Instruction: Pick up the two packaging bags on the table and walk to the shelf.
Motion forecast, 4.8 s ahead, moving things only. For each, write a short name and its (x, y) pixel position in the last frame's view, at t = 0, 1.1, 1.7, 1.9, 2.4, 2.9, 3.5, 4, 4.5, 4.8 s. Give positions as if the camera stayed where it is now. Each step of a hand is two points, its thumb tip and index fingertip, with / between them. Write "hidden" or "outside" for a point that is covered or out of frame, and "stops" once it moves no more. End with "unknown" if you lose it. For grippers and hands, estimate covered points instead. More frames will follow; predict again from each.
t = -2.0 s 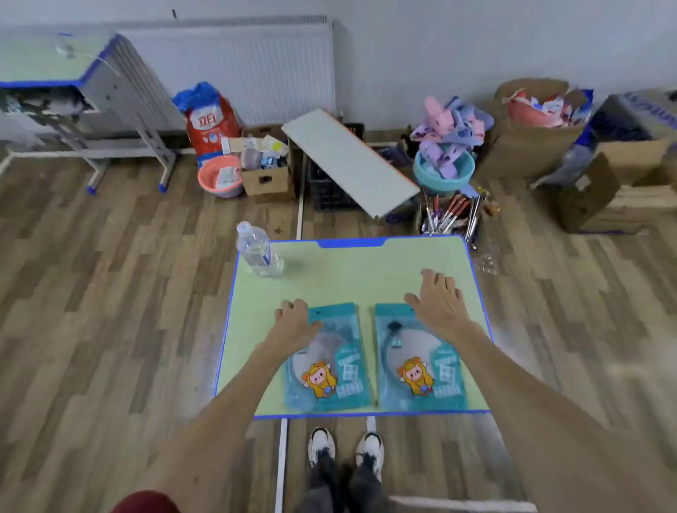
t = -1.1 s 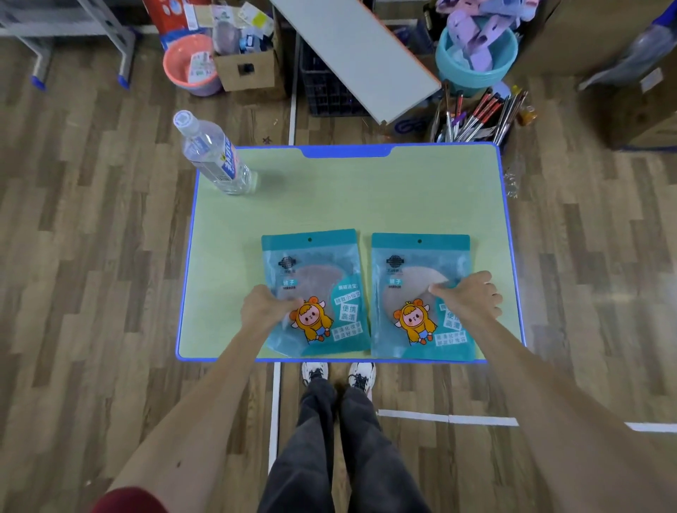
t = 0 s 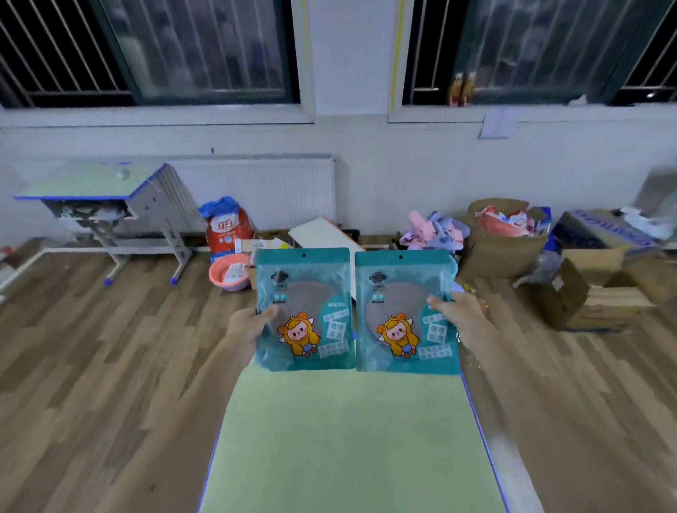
teal cartoon bag with round mirror: (305, 310) outside hidden hidden hidden hidden hidden hidden hidden hidden
left hand: (280, 310)/(277, 316) outside outside unknown

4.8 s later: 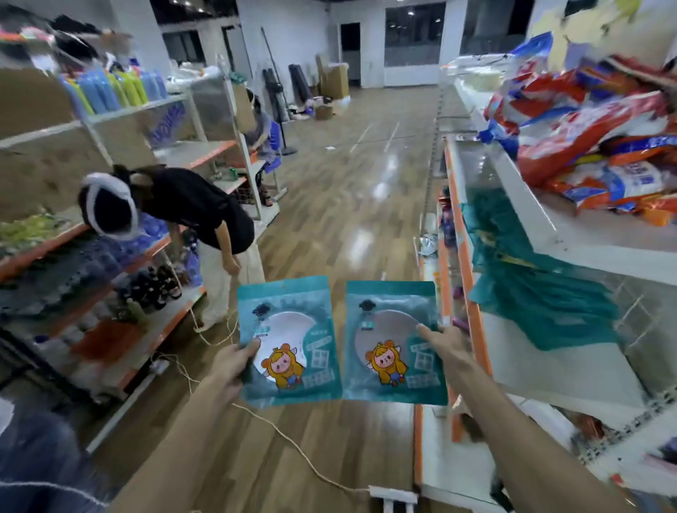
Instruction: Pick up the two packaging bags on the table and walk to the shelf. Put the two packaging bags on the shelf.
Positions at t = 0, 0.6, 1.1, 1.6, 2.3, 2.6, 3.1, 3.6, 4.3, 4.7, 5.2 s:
teal cartoon bag with round mirror: (289, 341) (323, 269) (335, 206) (347, 174) (358, 146) (367, 138) (406, 137) (441, 144) (470, 154) (472, 159) (471, 160)
teal cartoon bag with round mirror: (395, 342) (403, 283) (395, 217) (400, 183) (402, 153) (407, 147) (439, 145) (466, 150) (472, 155) (475, 162) (474, 164)
left hand: (261, 346)/(265, 349) (303, 264)/(304, 271) (322, 201)/(321, 208) (336, 170)/(335, 174) (349, 143)/(349, 145) (359, 134)/(359, 137) (397, 129)/(397, 132) (435, 129)/(433, 133) (463, 135)/(464, 139) (466, 140)/(467, 143) (463, 142)/(466, 140)
right hand: (416, 328)/(418, 333) (417, 267)/(417, 272) (403, 200)/(402, 203) (406, 167)/(405, 169) (406, 137)/(406, 140) (411, 133)/(410, 135) (441, 132)/(441, 135) (468, 138)/(467, 141) (474, 146)/(473, 149) (478, 150)/(478, 157) (475, 155)/(479, 157)

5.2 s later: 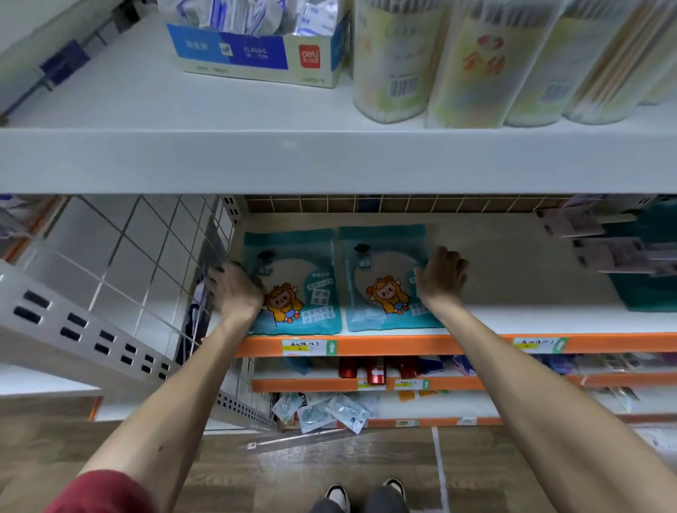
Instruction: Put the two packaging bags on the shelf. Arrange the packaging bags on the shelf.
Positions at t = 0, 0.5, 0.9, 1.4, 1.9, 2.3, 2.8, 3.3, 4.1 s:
left hand: (254, 284)/(232, 274) (386, 263)/(387, 206) (637, 340)/(654, 253) outside outside outside outside outside outside
right hand: (421, 265)/(435, 258) (453, 296)/(463, 239) outside outside outside outside outside outside outside

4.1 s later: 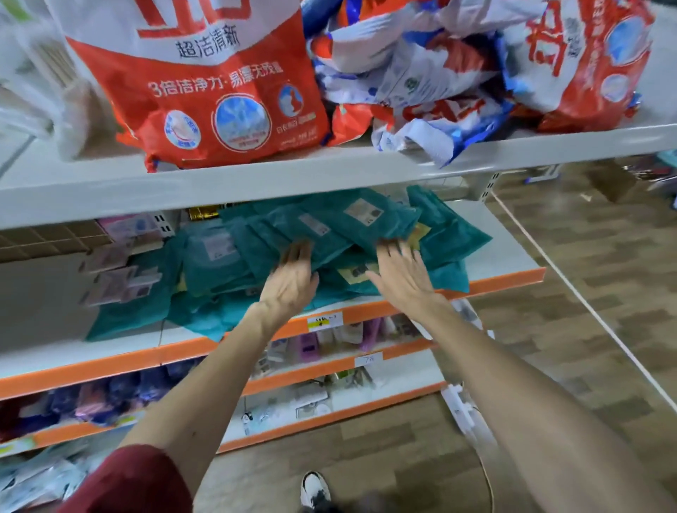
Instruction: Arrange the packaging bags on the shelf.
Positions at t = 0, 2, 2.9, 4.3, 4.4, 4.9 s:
teal cartoon bag with round mirror: (307, 233) (260, 248) (277, 265) outside outside outside
teal cartoon bag with yellow-rimmed mirror: (365, 217) (344, 237) (360, 249) (75, 409) (15, 419) outside
left hand: (314, 274)/(307, 242) (283, 224)/(273, 210) (258, 260)/(246, 267) outside outside outside
right hand: (369, 274)/(381, 246) (366, 241)/(372, 242) (369, 258)/(382, 257) (98, 428)/(112, 417) (39, 438)/(54, 428) outside

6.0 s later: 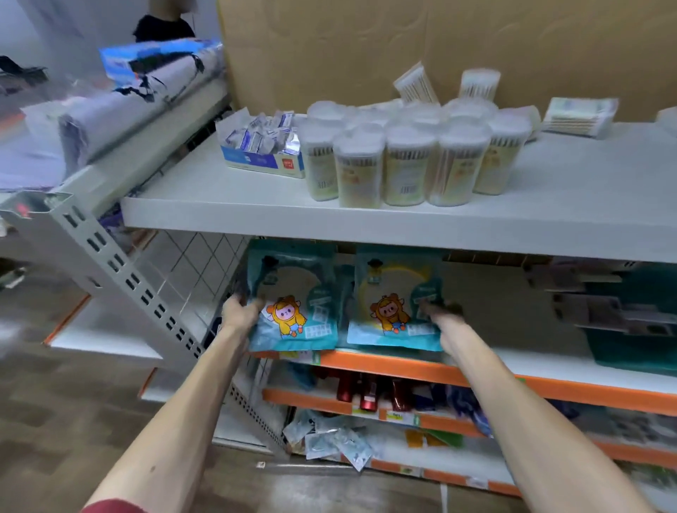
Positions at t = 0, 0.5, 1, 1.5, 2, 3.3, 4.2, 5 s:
teal cartoon bag with yellow-rimmed mirror: (397, 298) (376, 311) stops
small carded item with white handle: (598, 312) (598, 312) (598, 312) (598, 312) (598, 312) (598, 312) (598, 312) (579, 318)
left hand: (267, 297)/(253, 297) (266, 298)/(261, 296) (271, 306)/(265, 308) (349, 300)/(359, 266) (656, 407)/outside outside outside (632, 329)/(565, 331)
right hand: (418, 304)/(422, 304) (394, 304)/(396, 307) (401, 317)/(414, 314) (429, 331)/(438, 299) outside outside outside outside

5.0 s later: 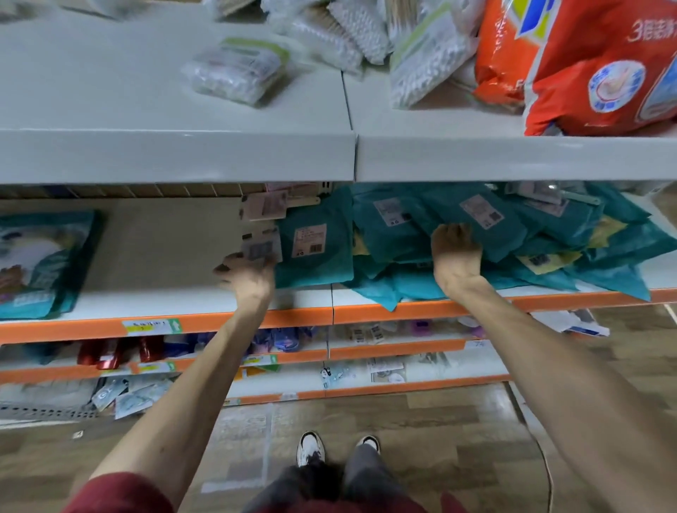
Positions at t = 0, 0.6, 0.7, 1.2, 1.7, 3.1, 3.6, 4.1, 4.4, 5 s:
teal cartoon bag with round mirror: (476, 218) (420, 215) (415, 224) (395, 241) (371, 274) (239, 264) (240, 266) (168, 262) (80, 271) outside
small carded item with white handle: (261, 246) (267, 256) (271, 254) (263, 255) (224, 301) (120, 258) (120, 255) (96, 255) (81, 255) (46, 255)
left hand: (276, 253)/(236, 262) (265, 267)/(260, 262) (264, 266)/(258, 260) (254, 269)/(253, 260) (213, 314)/(206, 316) (116, 269)/(113, 269) (116, 260)/(112, 270) outside outside outside
right hand: (455, 263)/(453, 247) (462, 179)/(469, 182) (451, 213)/(452, 211) (415, 248)/(422, 240) (392, 307)/(393, 299) (226, 276)/(229, 266) (224, 269)/(234, 262) (150, 283)/(160, 281) (61, 288)/(74, 286) outside

